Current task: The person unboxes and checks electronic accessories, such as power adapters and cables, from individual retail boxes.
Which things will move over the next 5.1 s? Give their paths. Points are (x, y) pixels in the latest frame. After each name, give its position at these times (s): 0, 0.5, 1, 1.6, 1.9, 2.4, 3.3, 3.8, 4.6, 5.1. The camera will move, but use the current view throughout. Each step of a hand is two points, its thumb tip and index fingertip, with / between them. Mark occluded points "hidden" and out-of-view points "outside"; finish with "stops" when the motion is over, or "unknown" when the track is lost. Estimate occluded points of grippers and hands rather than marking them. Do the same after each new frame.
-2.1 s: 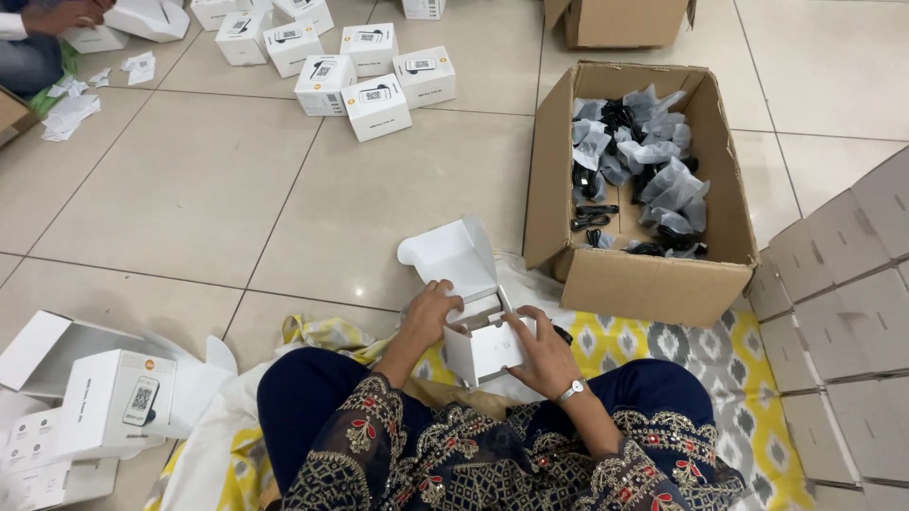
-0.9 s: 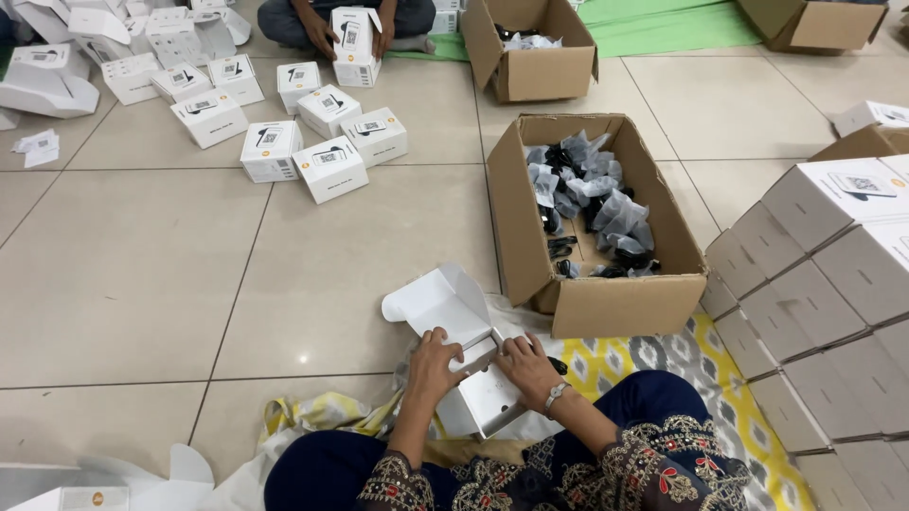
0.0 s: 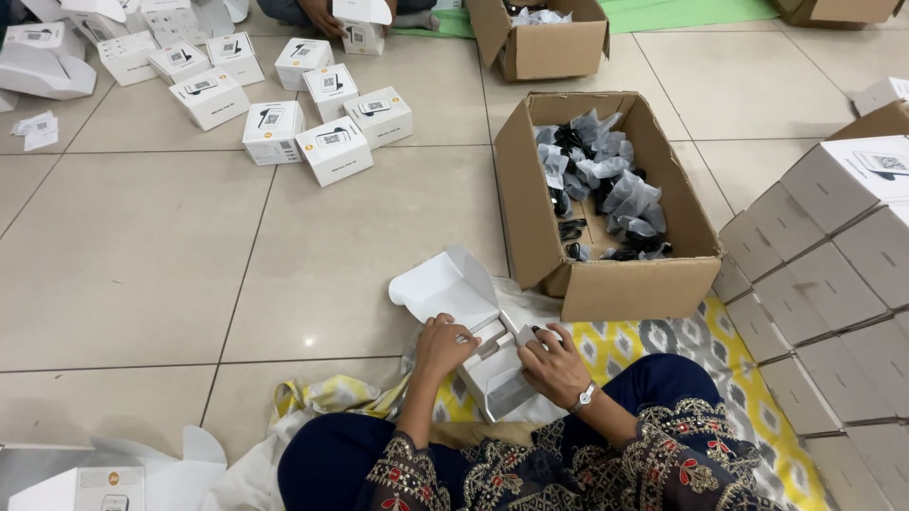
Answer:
white cardboard insert: (500, 375) (499, 369) (523, 386) (514, 383) (507, 378) (496, 379) (512, 365) (508, 370) (503, 374) (500, 373)
left hand: (477, 341)/(470, 342) (468, 319)/(468, 340) (494, 372)/(499, 360) (481, 365)/(484, 354) (487, 367)/(483, 353) (480, 354)/(476, 338) (472, 344)/(490, 340) (477, 344)/(494, 341) (467, 350)/(479, 351) (472, 372)/(472, 377)
right hand: (527, 368)/(526, 355) (521, 364)/(519, 348) (566, 375)/(551, 366) (542, 377)/(540, 374) (536, 371)/(528, 362) (530, 360)/(521, 351) (535, 361)/(520, 339) (528, 368)/(520, 343) (524, 370)/(511, 351) (522, 363)/(507, 350)

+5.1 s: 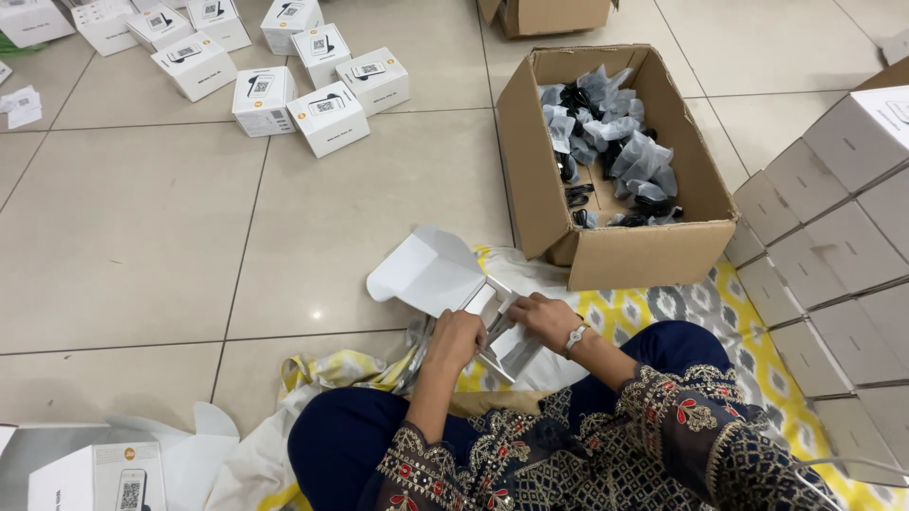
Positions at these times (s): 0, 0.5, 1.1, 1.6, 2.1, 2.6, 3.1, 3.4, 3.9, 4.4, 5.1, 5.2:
white retail box: (474, 309) (467, 308) (472, 306) (476, 306) (492, 310) (490, 306) (494, 311) (494, 313) (497, 301) stops
coiled black cable: (566, 304) (566, 304) (566, 304) (566, 304) (566, 304) (562, 295) (522, 299) (517, 325) (529, 318) stops
power adapter in translucent wrap: hidden hidden hidden hidden hidden hidden hidden hidden (619, 212) (572, 235) (623, 203) (597, 234)
left hand: (479, 343)/(479, 348) (527, 375)/(500, 347) (489, 324)/(483, 317) (493, 331)/(492, 324) (503, 299)/(499, 297) (557, 273)/(554, 262) (501, 318)/(496, 304) (490, 325)/(492, 320) (610, 202)/(608, 197) (573, 240)/(566, 222) (622, 202)/(603, 180) (597, 242)/(580, 217)
right hand: (530, 333)/(514, 320) (530, 322)/(513, 279) (531, 317)/(502, 292) (524, 317)/(512, 296) (546, 322)/(549, 293) (552, 311)/(551, 297) (549, 295)/(549, 287) (548, 299)/(547, 291) (625, 255)/(614, 261) (649, 249)/(632, 255) (632, 250)/(615, 244) (628, 262)/(607, 245)

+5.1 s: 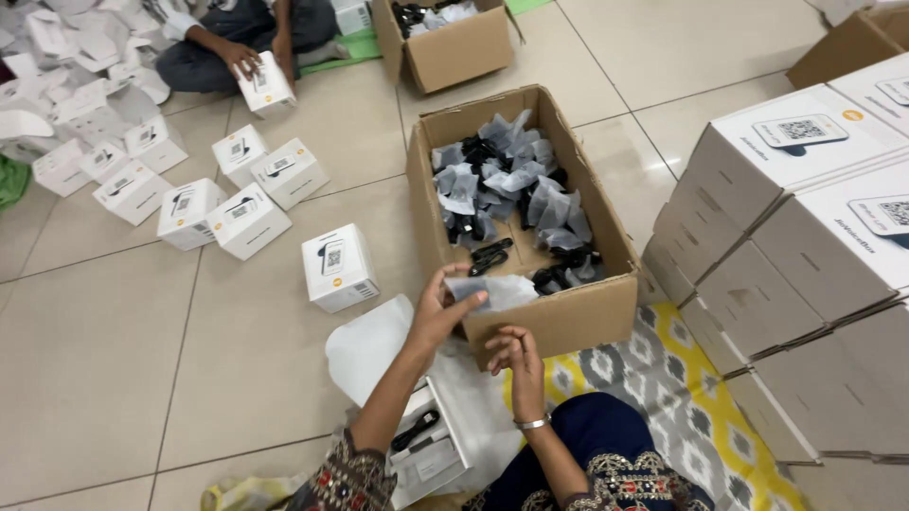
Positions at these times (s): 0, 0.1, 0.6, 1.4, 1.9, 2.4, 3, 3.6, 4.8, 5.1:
white cardboard insert: (429, 466) (429, 466) (429, 466) (429, 466) (429, 466) (429, 466) (429, 466) (420, 466) (413, 453) (415, 451)
power adapter in translucent wrap: (490, 292) (468, 331) (426, 422) (401, 429) (414, 431) (415, 430) (412, 425) (406, 430) hidden hidden
left hand: (483, 295)/(470, 268) (463, 344)/(451, 313) (421, 452)/(416, 423) (389, 423)/(383, 411) (411, 455)/(397, 440) (404, 445)/(402, 440) (400, 435)/(399, 433) (395, 436)/(391, 431) (386, 448)/(383, 429) (385, 434)/(385, 426)
right hand: (513, 338)/(501, 331) (502, 357)/(485, 337) (426, 420)/(436, 399) (406, 449)/(392, 416) (420, 451)/(404, 420) (418, 449)/(400, 420) (418, 441)/(406, 416) (406, 461)/(401, 430) (403, 421)/(403, 418) (412, 416)/(397, 414)

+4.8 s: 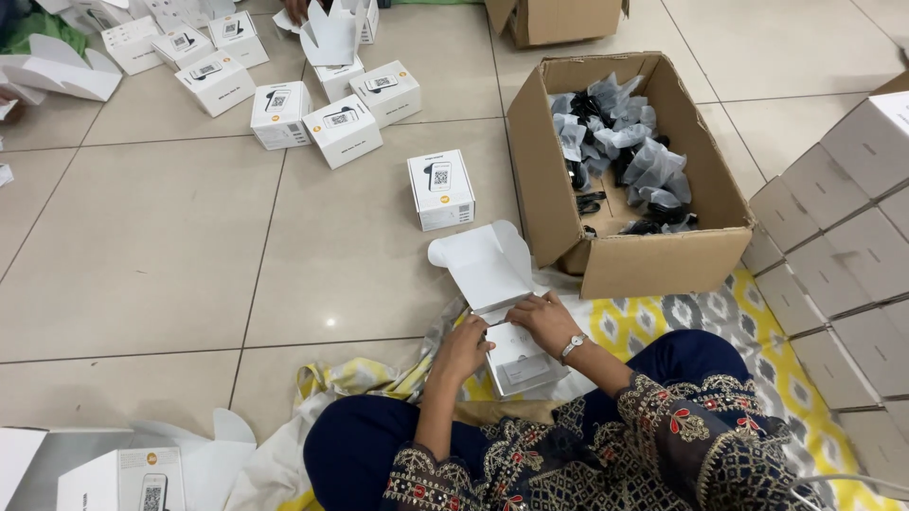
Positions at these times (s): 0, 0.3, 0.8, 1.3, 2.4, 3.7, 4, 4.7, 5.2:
white retail box: (506, 321) (508, 323) (508, 323) (504, 317) (516, 334) (516, 309) (519, 310) (518, 305) (513, 289)
left hand: (492, 347)/(488, 331) (490, 336)/(486, 330) (491, 327)/(478, 305) (484, 322)/(463, 292) (494, 337)/(470, 294) (490, 314)/(475, 295) (477, 301)/(471, 281) (470, 299)/(473, 287) (490, 296)/(470, 278)
right hand: (515, 324)/(512, 322) (523, 321)/(506, 319) (539, 363)/(526, 296) (536, 340)/(523, 299) (547, 351)/(549, 345) (563, 309)/(547, 320) (551, 317)/(565, 299) (576, 280)/(567, 286) (542, 292)/(547, 280)

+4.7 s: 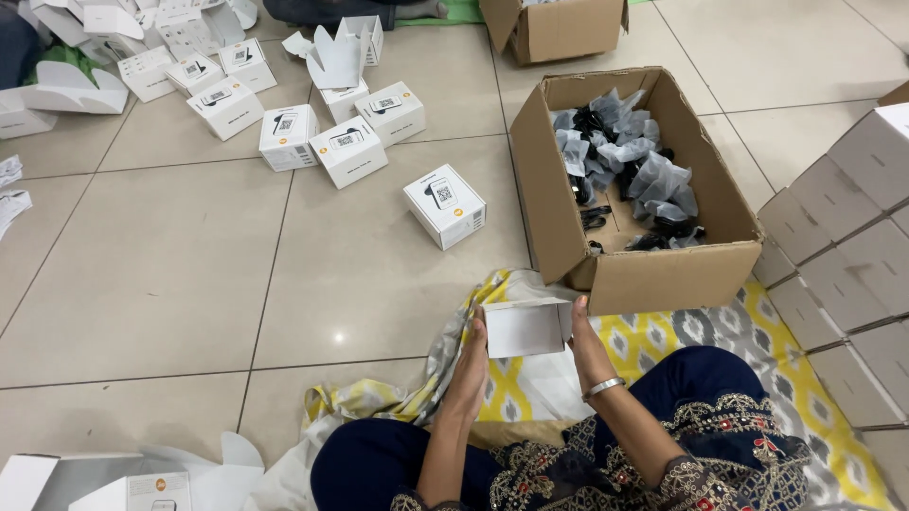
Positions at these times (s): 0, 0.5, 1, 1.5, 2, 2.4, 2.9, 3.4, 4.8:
white retail box: (524, 328) (519, 310) (539, 342) outside outside outside outside hidden hidden
white retail box: (445, 206) (445, 206) (445, 206) (445, 206) (445, 206) (445, 206) (445, 206) (445, 206) (500, 309)
left hand: (476, 322)/(479, 308) (496, 318)/(476, 299) (534, 366)/(491, 312) (842, 328)/(833, 209) outside outside (905, 332)/(907, 280) (492, 309)/(471, 280) (493, 316)/(459, 308)
right hand: (582, 300)/(574, 305) (549, 312)/(554, 299) (557, 392)/(563, 321) (819, 336)/(908, 303) outside outside outside (524, 340)/(504, 288) (519, 330)/(518, 308)

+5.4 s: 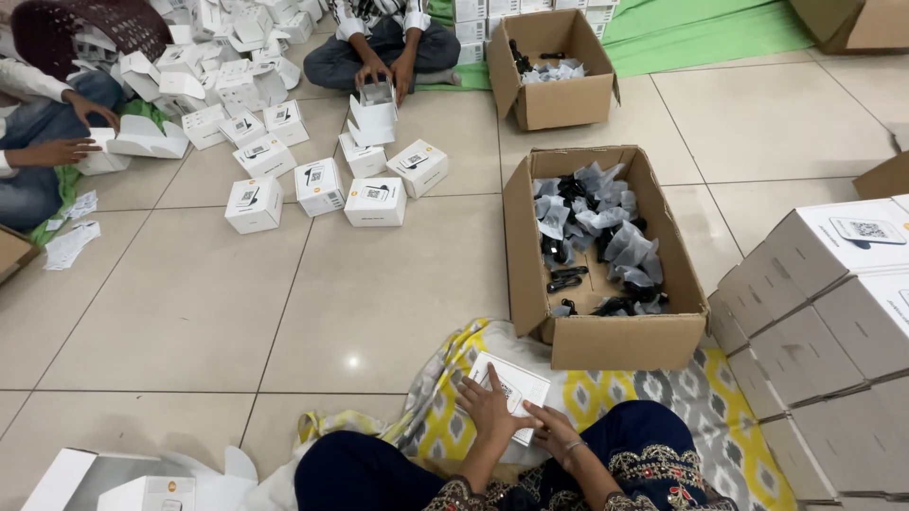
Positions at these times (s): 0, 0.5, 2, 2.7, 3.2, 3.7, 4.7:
white retail box: (508, 396) (495, 414) (508, 400) (506, 390) (491, 390) (515, 393) (496, 392)
left hand: (537, 425)/(484, 363) (472, 414)/(459, 408) (486, 400)/(485, 408) (486, 400)/(478, 401) (478, 392)/(462, 383) (499, 415)/(471, 382) (461, 386)/(457, 374)
right hand: (528, 402)/(525, 408) (527, 399)/(520, 394) (534, 402)/(538, 402) (527, 408)/(531, 399) (523, 407)/(530, 413) (563, 404)/(563, 411) (502, 453)/(494, 409)

